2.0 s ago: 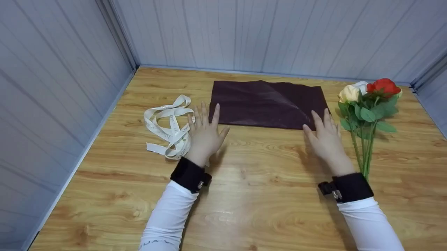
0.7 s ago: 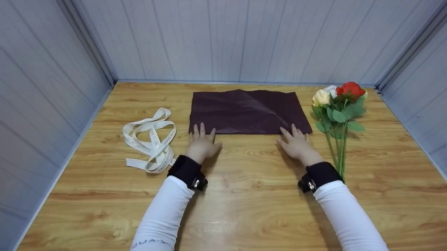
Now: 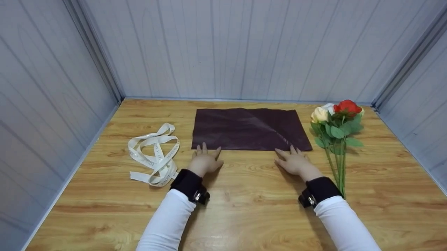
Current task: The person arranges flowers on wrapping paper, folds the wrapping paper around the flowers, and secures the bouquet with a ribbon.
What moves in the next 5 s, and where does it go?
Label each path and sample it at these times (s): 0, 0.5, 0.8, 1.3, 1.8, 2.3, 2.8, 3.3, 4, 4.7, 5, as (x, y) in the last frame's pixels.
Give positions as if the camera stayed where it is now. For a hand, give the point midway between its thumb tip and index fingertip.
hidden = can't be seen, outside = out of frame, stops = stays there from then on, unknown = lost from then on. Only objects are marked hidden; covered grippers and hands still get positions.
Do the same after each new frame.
burgundy wrapping paper: (249, 129) (249, 131) (249, 133) (249, 137) (249, 142) (248, 146) (249, 152) (248, 156) stops
left hand: (219, 153) (220, 155) (219, 159) (222, 165) (222, 169) (221, 174) (220, 181) (217, 182) (210, 176) (194, 154) (191, 148)
right hand: (273, 152) (271, 156) (269, 158) (264, 162) (263, 169) (263, 173) (264, 179) (265, 183) (269, 171) (298, 157) (303, 153)

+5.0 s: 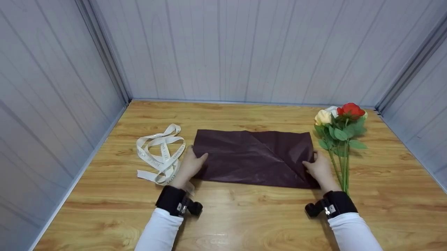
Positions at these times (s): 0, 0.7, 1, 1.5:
burgundy wrapping paper: (254, 158) (253, 154) (254, 150) (258, 143)
left hand: (196, 148) (192, 148) (195, 147) (194, 139)
right hand: (307, 155) (305, 156) (311, 145) (316, 144)

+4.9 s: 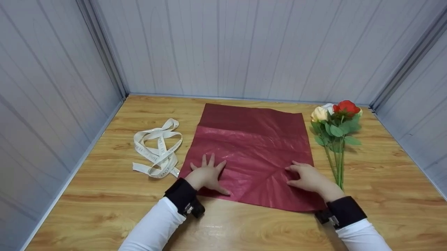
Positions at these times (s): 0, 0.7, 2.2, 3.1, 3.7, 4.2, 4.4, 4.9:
left hand: (226, 175) (236, 178) (223, 174) (222, 177) (228, 180) (232, 189) stops
right hand: (284, 174) (277, 176) (282, 175) (271, 176) stops

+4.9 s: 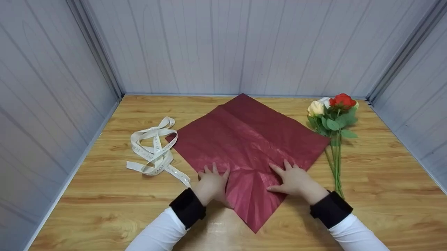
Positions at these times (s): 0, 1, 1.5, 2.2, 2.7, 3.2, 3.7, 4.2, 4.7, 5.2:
red rose: (339, 134) (339, 134) (339, 134) (337, 130) (325, 107) (287, 90) (259, 109) (250, 124) (249, 126) (248, 128)
right hand: (268, 174) (328, 169) unknown

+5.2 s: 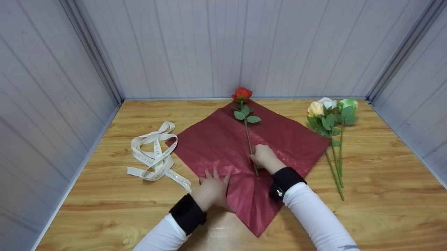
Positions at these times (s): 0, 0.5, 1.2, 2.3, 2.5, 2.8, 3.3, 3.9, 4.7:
cream rose: (325, 147) (325, 147) (325, 147) (325, 148) (326, 147) (328, 144) (330, 132) (312, 124) (272, 112)
right hand: (250, 156) (251, 159) (296, 154) (331, 167) (332, 164) (331, 160) (332, 151) (314, 142) (275, 131)

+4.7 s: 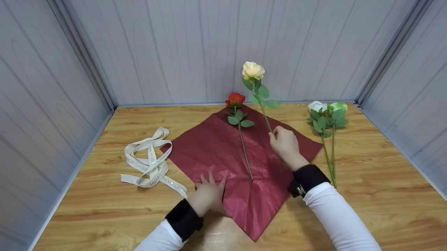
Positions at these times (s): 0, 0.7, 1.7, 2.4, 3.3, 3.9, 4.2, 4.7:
cream rose: (265, 116) (247, 135) (243, 141) stops
right hand: (269, 135) (251, 147) (247, 153) (243, 151) (251, 152) (272, 151) (298, 154) (322, 162)

